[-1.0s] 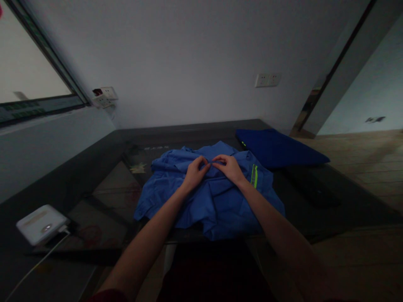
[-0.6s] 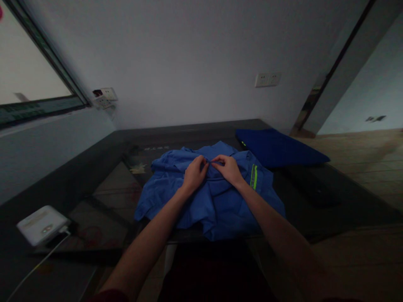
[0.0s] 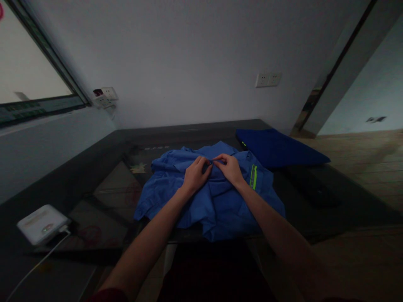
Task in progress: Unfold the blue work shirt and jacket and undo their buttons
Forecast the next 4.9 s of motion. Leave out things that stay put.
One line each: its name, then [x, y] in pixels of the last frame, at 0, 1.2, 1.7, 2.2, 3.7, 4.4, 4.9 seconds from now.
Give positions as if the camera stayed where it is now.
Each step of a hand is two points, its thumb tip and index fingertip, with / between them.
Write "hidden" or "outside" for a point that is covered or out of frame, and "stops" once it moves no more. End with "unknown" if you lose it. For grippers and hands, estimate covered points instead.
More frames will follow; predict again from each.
left hand: [210, 166]/[210, 165] [200, 157]/[202, 156] [208, 171]/[207, 169] [200, 156]/[201, 157] [209, 164]/[208, 166] [207, 164]/[207, 166] [210, 163]/[210, 158]
right hand: [214, 162]/[212, 161] [215, 158]/[215, 160] [229, 148]/[229, 151] [224, 159]/[222, 158] [212, 162]/[212, 161] [211, 163]/[211, 164] [213, 160]/[214, 160]

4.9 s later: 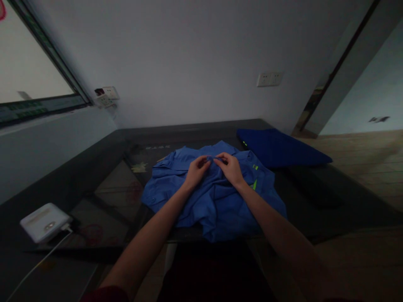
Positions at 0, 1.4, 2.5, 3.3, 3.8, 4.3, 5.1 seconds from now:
light blue work shirt: [213, 190] [214, 190] [217, 193] [212, 184] [218, 172] [204, 181] [204, 183]
left hand: [211, 163]/[211, 158] [211, 163]/[208, 165] [205, 176]/[204, 163] unknown
right hand: [215, 159]/[215, 160] [213, 160]/[213, 160] [240, 205]/[235, 200] [270, 190]/[269, 187] [283, 138]/[282, 135] [230, 163]/[236, 152] [216, 174]/[210, 154]

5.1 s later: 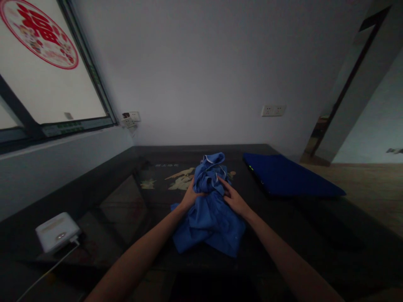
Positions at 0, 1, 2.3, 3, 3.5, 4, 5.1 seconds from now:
light blue work shirt: [209, 206] [143, 176] [133, 179] stops
dark blue work jacket: [287, 175] [287, 175] [287, 175] [283, 172] [235, 181] [230, 199] [228, 170]
left hand: [207, 193]/[200, 175] [149, 172]/[134, 164] [145, 177]/[141, 171] [184, 176]/[186, 173] [195, 188]/[196, 182] [201, 174]/[198, 172] [217, 176]/[220, 166]
right hand: [221, 197]/[216, 177] [220, 202]/[214, 202] [265, 191]/[266, 180] [262, 179]/[258, 175] [221, 200]/[215, 197] [227, 244]/[220, 232] [239, 189]/[233, 188]

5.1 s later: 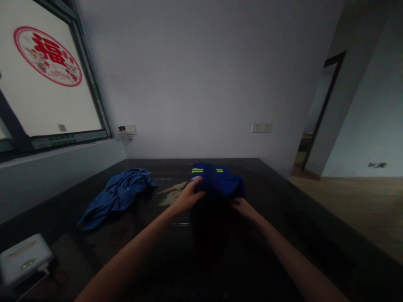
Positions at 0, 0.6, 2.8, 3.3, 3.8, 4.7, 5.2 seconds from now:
dark blue work jacket: [217, 185] [213, 211] [196, 226] [193, 231] [198, 218] [203, 235] [205, 238]
left hand: [207, 191]/[210, 181] [217, 204]/[220, 203] [121, 219]/[123, 212] [110, 269]/[113, 256] [120, 208]/[118, 199] [202, 201]/[208, 192] [186, 184]/[189, 181]
right hand: [230, 204]/[225, 204] [242, 213]/[241, 210] [284, 228]/[277, 217] [269, 243]/[267, 212] [292, 211]/[288, 202] [221, 211]/[218, 202] [230, 224]/[229, 214]

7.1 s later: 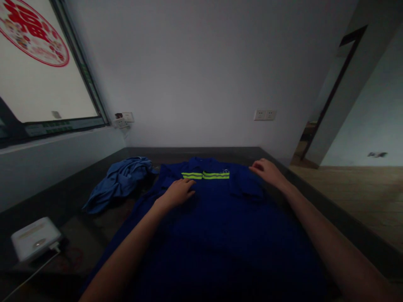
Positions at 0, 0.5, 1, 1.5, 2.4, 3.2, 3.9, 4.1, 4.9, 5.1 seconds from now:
dark blue work jacket: [211, 222] [205, 219] [218, 215] [212, 204] [209, 212] [209, 219] [209, 224] [209, 226] stops
left hand: [194, 193]/[197, 186] [202, 284]/[203, 240] [190, 240]/[196, 212] [171, 181]/[176, 171] [167, 224]/[178, 209] [224, 205]/[227, 199] [224, 195]/[225, 195] [225, 196]/[222, 193] [228, 197]/[224, 195] [227, 198]/[223, 198]
right hand: [249, 170]/[249, 172] [212, 178]/[200, 175] [226, 180]/[221, 177] [242, 185]/[239, 178] [241, 196]/[243, 190] [235, 189]/[235, 186] [228, 195]/[226, 193] stops

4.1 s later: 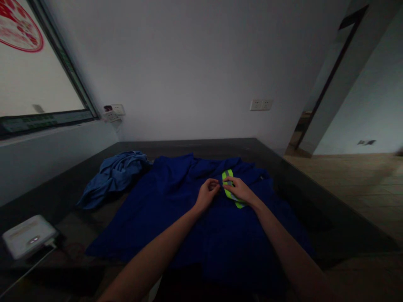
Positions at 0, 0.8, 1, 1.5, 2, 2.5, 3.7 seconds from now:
left hand: [221, 186]/[219, 184] [224, 187]/[220, 186] [223, 188]/[219, 188] [222, 185]/[220, 188] [219, 185]/[218, 188] [219, 185]/[217, 189] [206, 181]/[208, 176]
right hand: [223, 186]/[221, 183] [222, 186]/[221, 184] [222, 185]/[221, 184] [223, 185]/[223, 183] [224, 183]/[223, 183] [220, 185]/[218, 186] [230, 175]/[229, 176]

